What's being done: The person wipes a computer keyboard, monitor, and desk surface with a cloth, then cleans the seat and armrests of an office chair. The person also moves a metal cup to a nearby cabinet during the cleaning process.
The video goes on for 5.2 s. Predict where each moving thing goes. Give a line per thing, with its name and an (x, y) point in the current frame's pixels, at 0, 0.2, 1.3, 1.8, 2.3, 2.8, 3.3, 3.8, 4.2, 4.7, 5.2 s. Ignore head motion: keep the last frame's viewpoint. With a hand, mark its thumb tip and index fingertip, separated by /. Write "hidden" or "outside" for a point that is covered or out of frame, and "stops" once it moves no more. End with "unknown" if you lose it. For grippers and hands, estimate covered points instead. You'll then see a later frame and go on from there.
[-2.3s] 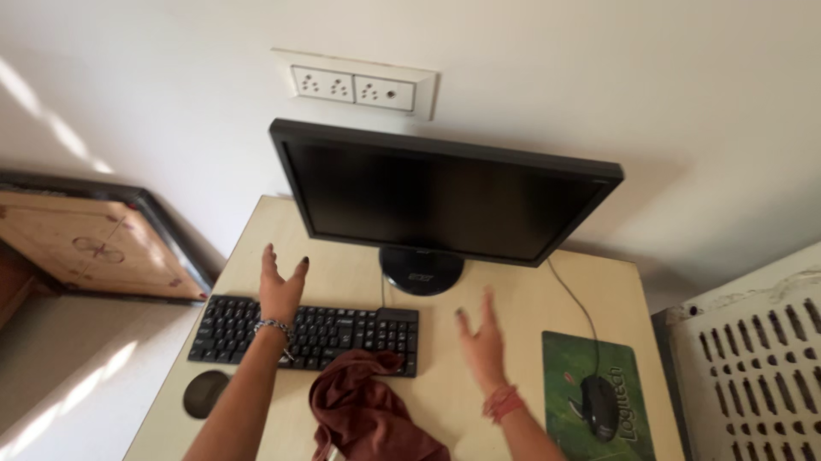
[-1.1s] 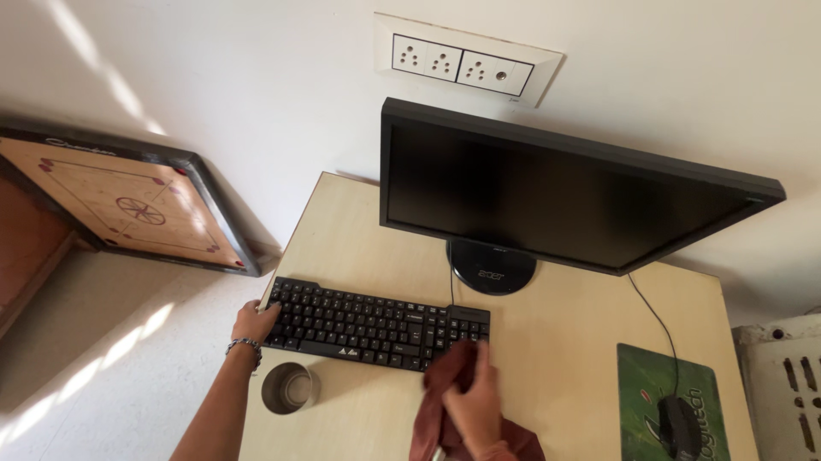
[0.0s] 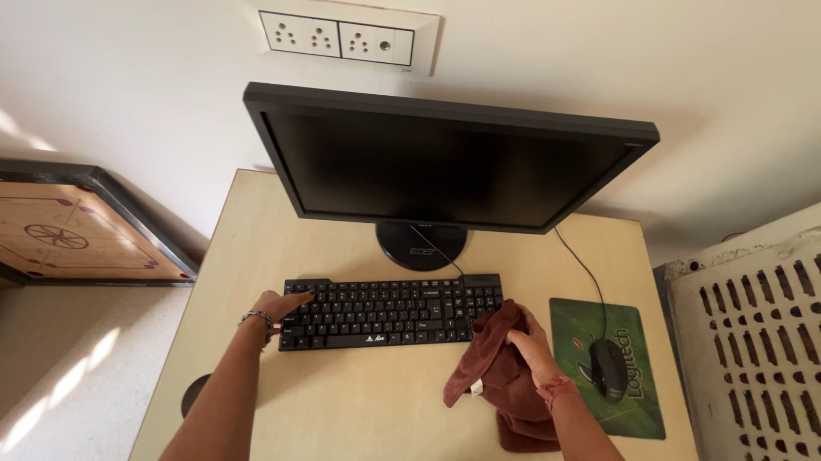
maroon cloth: (503, 376) (503, 371) (515, 371) (533, 330) (541, 345) (510, 346) (522, 328) (522, 327) (504, 358) (517, 353) (520, 368)
left hand: (309, 297)/(291, 313) (308, 299)/(291, 311) (440, 358)/(429, 279) (436, 349)/(432, 271) (435, 350)/(435, 271) (435, 352)/(435, 273) stops
right hand: (508, 331)/(512, 305) (504, 323)/(514, 293) (481, 327)/(493, 307) (498, 282)/(506, 264) (499, 302)/(505, 283) (454, 330)/(457, 310) (478, 299)/(482, 283) (491, 280)/(496, 264) (455, 333)/(457, 310) (485, 310)/(496, 301) (506, 309)/(517, 302)

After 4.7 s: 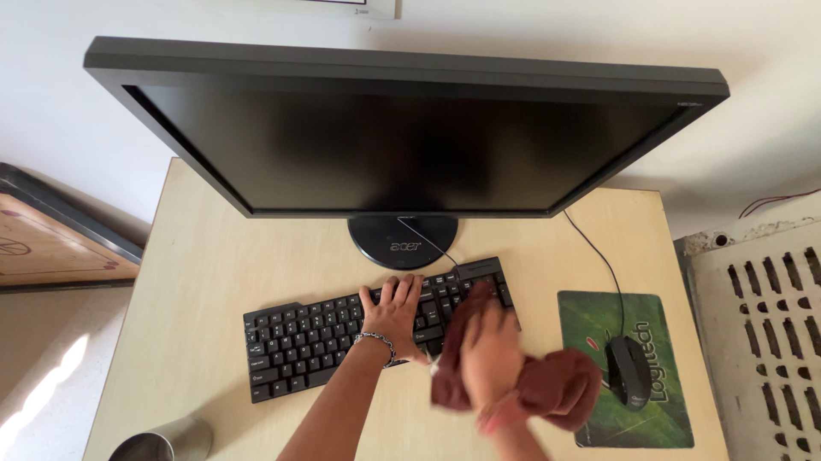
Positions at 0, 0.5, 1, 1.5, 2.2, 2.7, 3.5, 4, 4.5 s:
black keyboard: (380, 329) (381, 331) (380, 339) (375, 338) (378, 345) stops
maroon cloth: (516, 369) (520, 387) (511, 391) (504, 393) (494, 357) (470, 351) (506, 375) (495, 410) (473, 411)
left hand: (424, 369)/(415, 275) (428, 368)/(417, 275) (406, 385)/(393, 290) (387, 382)/(353, 308) (385, 387)/(360, 310) stops
right hand: (476, 317)/(489, 305) (501, 316)/(514, 306) (496, 326)/(507, 307) (454, 337)/(464, 310) (455, 295)/(462, 278) (444, 292)/(445, 273) (454, 324)/(458, 303) (452, 356)/(455, 332) (407, 392)/(402, 360)

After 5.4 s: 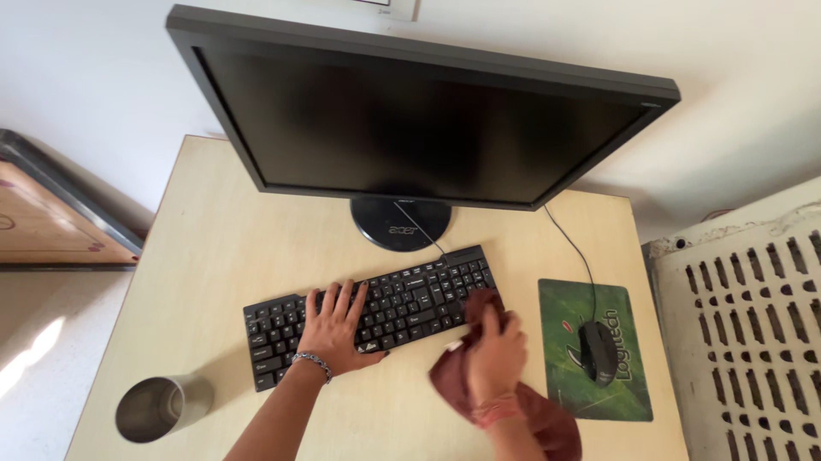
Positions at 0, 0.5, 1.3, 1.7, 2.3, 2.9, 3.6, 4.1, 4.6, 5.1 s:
black keyboard: (373, 316) (375, 315) (381, 300) stops
maroon cloth: (498, 387) (464, 387) (435, 381) (430, 368) (438, 340) (395, 336) (420, 322) (398, 352) (408, 335) (386, 375)
left hand: (380, 356)/(358, 284) (379, 361)/(356, 287) (282, 357)/(248, 339) (278, 362)/(249, 339) (279, 365)/(249, 339) (279, 364)/(250, 339) (281, 362)/(252, 336) (280, 363)/(252, 338) (283, 363)/(254, 337) (284, 361)/(262, 330)
right hand: (481, 337)/(486, 308) (410, 352)/(418, 318) (386, 348)/(376, 322) (362, 361)/(362, 316) (406, 280)/(421, 266) (378, 285)/(369, 267) (413, 270)/(431, 241) (335, 311)/(341, 290) (392, 289)/(390, 259) (330, 338)/(317, 314)

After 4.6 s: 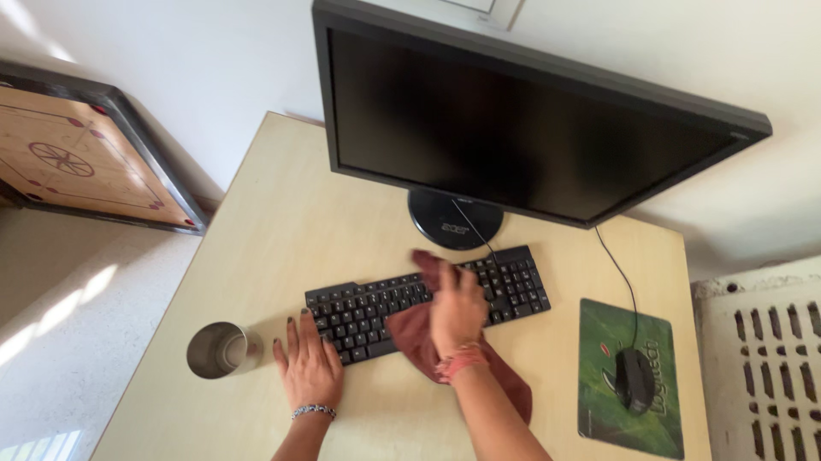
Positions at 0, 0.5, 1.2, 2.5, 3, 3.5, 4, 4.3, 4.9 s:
maroon cloth: (452, 341) (427, 374) (444, 378) (402, 390) (387, 387) (394, 386) (367, 373) (394, 362) (385, 388)
left hand: (327, 344)/(306, 314) (328, 342)/(314, 309) (327, 343)/(312, 310) (405, 353)/(392, 316) (340, 359)/(329, 328) (400, 353)/(390, 318) (347, 308)/(331, 278) (425, 324)/(422, 291) (398, 348)/(385, 314)
right hand: (443, 293)/(447, 264) (379, 328)/(371, 303) (398, 362)/(391, 324) (441, 310)/(455, 285) (453, 323)/(466, 292) (456, 330)/(469, 298) stops

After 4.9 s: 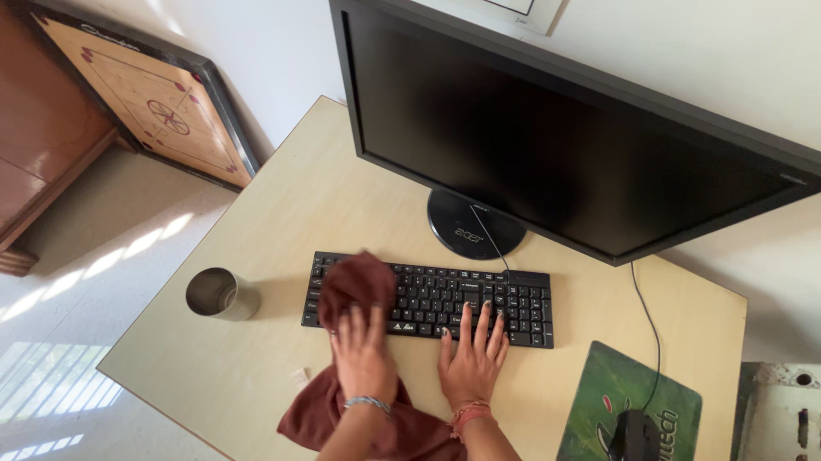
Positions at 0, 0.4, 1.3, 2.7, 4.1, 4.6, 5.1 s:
black keyboard: (430, 300) (428, 298) (429, 297) (419, 297) (419, 284) stops
maroon cloth: (359, 378) (361, 377) (338, 353) (286, 394) (289, 368) (329, 280) (313, 259)
black Acer monitor: (549, 134) (549, 134) (549, 134) (549, 134) (549, 134) (549, 134) (515, 147)
left hand: (382, 342)/(376, 306) (361, 329)/(348, 296) (415, 318)/(421, 282) (338, 341)/(297, 308) (314, 292)/(294, 258) (334, 174)/(309, 124) (343, 148)/(329, 81)
right hand: (447, 333)/(468, 305) (447, 333)/(468, 305) (447, 330)/(469, 303) (509, 336)/(556, 322) (536, 363)/(563, 346) (675, 284)/(719, 271) (687, 240)/(706, 212)

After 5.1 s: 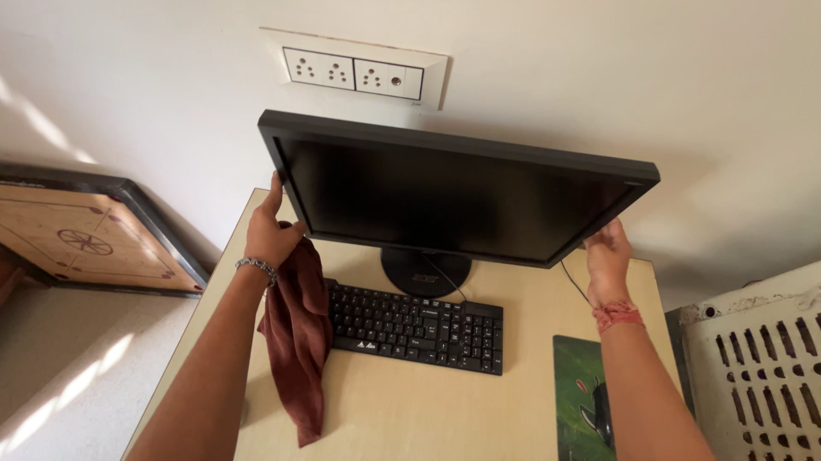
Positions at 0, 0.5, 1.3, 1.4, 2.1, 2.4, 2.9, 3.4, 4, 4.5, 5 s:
maroon cloth: (298, 330) (298, 327) (301, 325) (301, 326) (303, 328) (303, 329) (301, 348) (301, 366) (302, 369) (312, 370) (315, 368)
left hand: (300, 225)/(273, 171) (306, 223)/(269, 168) (310, 222)/(277, 170) (310, 222)/(279, 170) (310, 226)/(281, 173) (310, 227)/(282, 173) (298, 274)/(272, 242) (299, 347)/(276, 316) (300, 350)/(285, 313) (309, 350)/(287, 316) (303, 351)/(276, 334)
right hand: (588, 229)/(595, 205) (586, 239)/(592, 210) (582, 250)/(595, 212) (581, 250)/(597, 211) (581, 248)/(588, 213) (581, 248)/(586, 215) (545, 293)/(577, 260) (485, 358)/(508, 331) stops

